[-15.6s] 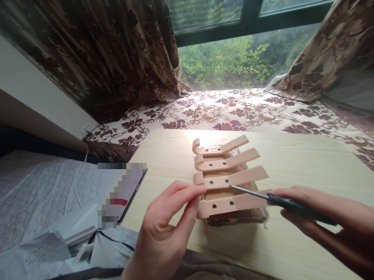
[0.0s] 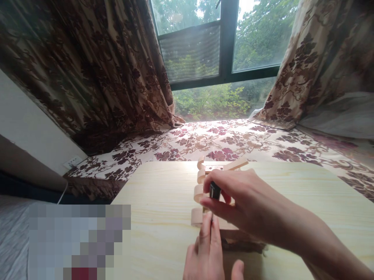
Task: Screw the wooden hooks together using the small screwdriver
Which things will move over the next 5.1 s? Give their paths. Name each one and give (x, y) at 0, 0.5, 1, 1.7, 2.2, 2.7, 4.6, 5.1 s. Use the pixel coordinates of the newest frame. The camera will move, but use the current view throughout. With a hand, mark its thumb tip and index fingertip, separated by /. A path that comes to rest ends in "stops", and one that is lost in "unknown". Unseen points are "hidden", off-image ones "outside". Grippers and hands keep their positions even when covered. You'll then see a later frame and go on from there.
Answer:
wooden hook rack: hidden hidden (222, 200) (223, 209) (224, 211) stops
right hand: (206, 206)/(208, 202) (207, 209)/(210, 206) (203, 204)/(215, 204) (211, 200)/(215, 199) unknown

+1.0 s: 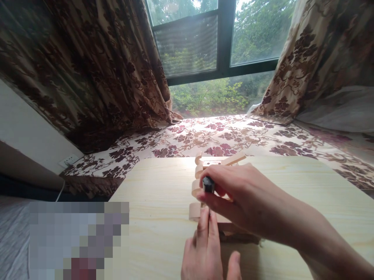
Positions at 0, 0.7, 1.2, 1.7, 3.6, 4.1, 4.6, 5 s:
small black-handled screwdriver: (208, 189) (205, 189) (207, 190) (208, 191) (207, 192) (209, 192) (206, 196) (206, 198)
wooden hook rack: (220, 194) (220, 203) (222, 205) (223, 205) (223, 206) (223, 207) (221, 210) (221, 211)
left hand: (218, 247)/(213, 212) (215, 246)/(211, 212) (220, 248)/(213, 213) (218, 248)/(212, 212) (221, 249)/(213, 213) (223, 255)/(212, 217) (219, 261)/(210, 224) (223, 255)/(213, 217)
right hand: (200, 198)/(212, 199) (208, 194)/(212, 193) unknown

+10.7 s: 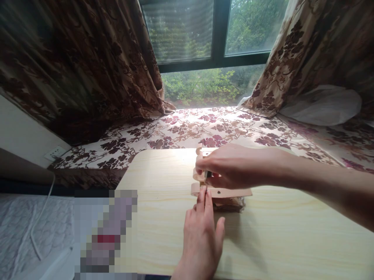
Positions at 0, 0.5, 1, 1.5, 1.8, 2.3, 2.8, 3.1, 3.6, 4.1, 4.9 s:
small black-handled screwdriver: (208, 175) (207, 175) (208, 179) (205, 183) (206, 183) (206, 182) (217, 220) (219, 220) (219, 219) (222, 215) (219, 216)
wooden hook rack: (216, 185) (216, 185) (216, 185) (214, 187) (215, 189) (217, 193) (210, 204) (208, 205) (208, 203) (211, 207) (212, 208)
left hand: (214, 217)/(209, 191) (214, 216)/(208, 191) (213, 218)/(207, 193) (210, 223)/(208, 196) (202, 216)/(200, 206) (201, 190)/(202, 192) (209, 231)/(206, 220) (210, 237)/(205, 218) (211, 236)/(206, 219) (204, 247)/(193, 225) (204, 245)/(206, 229)
right hand: (212, 177)/(210, 178) (212, 179)/(213, 181) (213, 181)/(211, 181) (210, 182)/(214, 185) (211, 181)/(212, 183) (211, 181)/(207, 181) (220, 215)/(227, 219) (223, 216)/(225, 219) (221, 216)/(226, 219) (228, 216)/(224, 215) (223, 214)/(230, 218)

